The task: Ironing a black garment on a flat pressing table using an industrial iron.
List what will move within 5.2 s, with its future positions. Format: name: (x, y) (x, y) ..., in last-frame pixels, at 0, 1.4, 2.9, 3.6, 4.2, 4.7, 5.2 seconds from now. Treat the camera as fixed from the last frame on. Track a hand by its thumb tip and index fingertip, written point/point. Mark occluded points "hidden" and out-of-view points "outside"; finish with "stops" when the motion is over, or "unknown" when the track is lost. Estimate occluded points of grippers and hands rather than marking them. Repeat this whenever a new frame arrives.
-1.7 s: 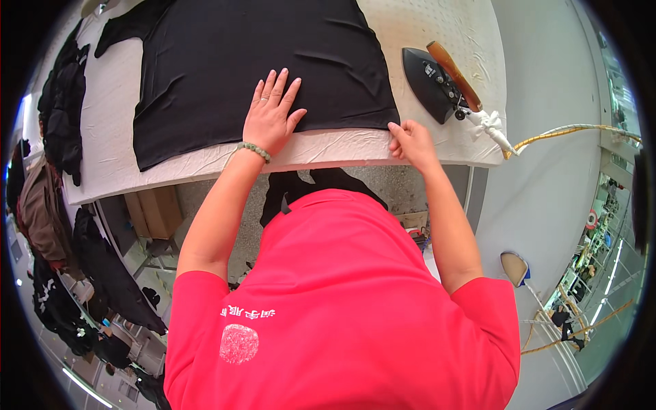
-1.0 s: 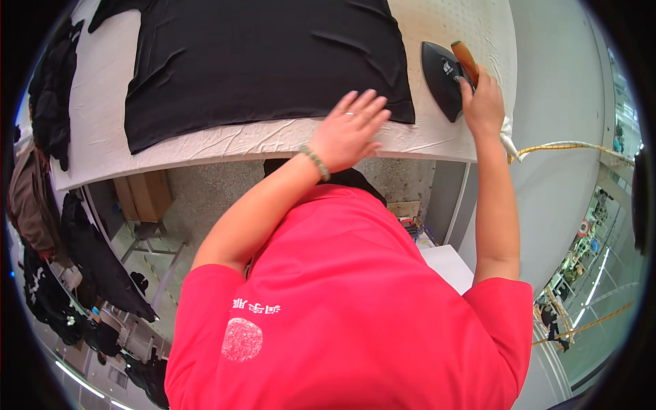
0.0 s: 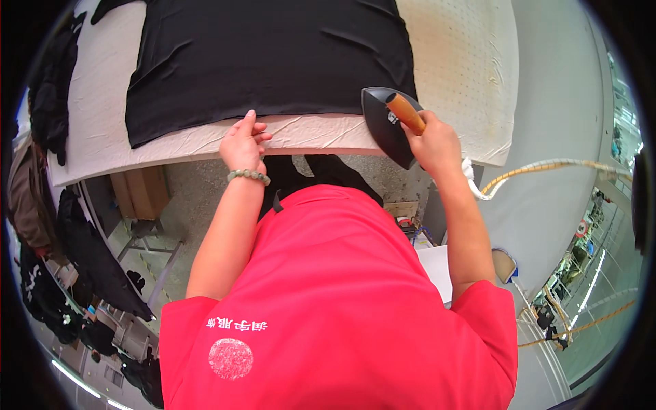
black iron with wooden handle: (395, 121) (266, 119) (280, 132) (246, 36) (231, 150) (216, 131) (290, 147)
black garment being ironed: (269, 43) (227, 54) (218, 59) (209, 63) (216, 62) (236, 60) (252, 60)
left hand: (250, 112)/(252, 121) (144, 139)/(143, 146) (142, 146)/(133, 142) (142, 146)/(136, 148) (141, 148)/(145, 154) (168, 132)/(171, 142) (166, 137)/(170, 145)
right hand: (406, 126)/(417, 115) (260, 129)/(277, 102) (274, 141)/(297, 121) (224, 37)/(247, 29) (226, 177)/(239, 140) (197, 156)/(227, 119) (280, 160)/(313, 132)

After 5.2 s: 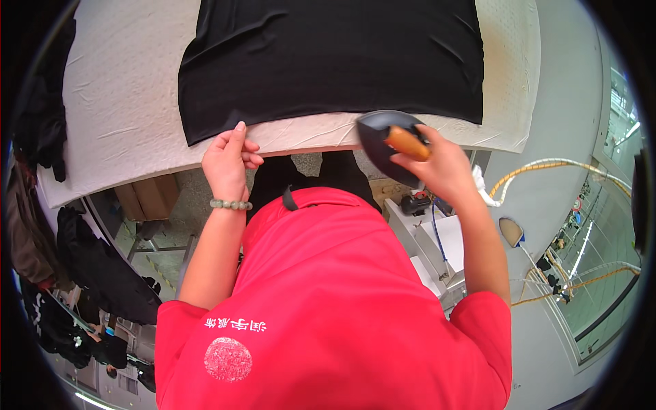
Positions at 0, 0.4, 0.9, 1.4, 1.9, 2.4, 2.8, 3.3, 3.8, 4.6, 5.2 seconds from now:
black iron with wooden handle: (396, 143) (409, 113) (465, 133) (475, 112) (452, 123) (502, 91) (508, 93) stops
black garment being ironed: (330, 43) (340, 24) (340, 24) (340, 24) (340, 24) (340, 24) (361, 10) (349, 20) (346, 9) (376, 21) (416, 6)
left hand: (241, 127)/(245, 137) (363, 133)/(367, 105) (365, 142)/(366, 111) (388, 122)/(387, 89) (412, 138)/(418, 107) (413, 128)/(425, 104) outside outside outside outside (464, 79)/(471, 49)
right hand: (401, 159)/(423, 133) (421, 128)/(438, 106) (471, 140)/(481, 122) (484, 118)/(487, 105) (459, 141)/(463, 122) (510, 92)/(514, 87) (473, 123)/(472, 125) (461, 126)/(461, 131) (460, 127)/(456, 132) (458, 126)/(456, 132) (472, 126)/(471, 131)

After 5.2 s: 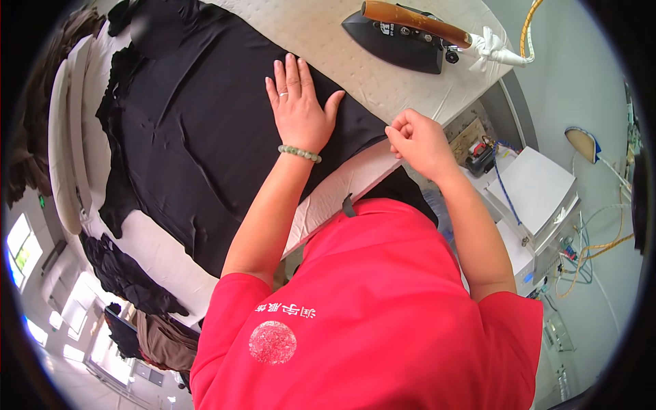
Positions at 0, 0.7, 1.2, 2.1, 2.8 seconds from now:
black iron with wooden handle: (402, 37) (388, 34) (400, 36) stops
black garment being ironed: (220, 123) (233, 148) (235, 149) (243, 154) (242, 156)
left hand: (337, 91)/(303, 63) (371, 117)/(329, 86) (351, 112)/(331, 87) (341, 128)/(332, 88) (372, 121)/(331, 88)
right hand: (390, 131)/(396, 134) (406, 28)/(405, 13) (386, 130)/(389, 123) (383, 134)/(388, 125) (398, 114)/(400, 106)

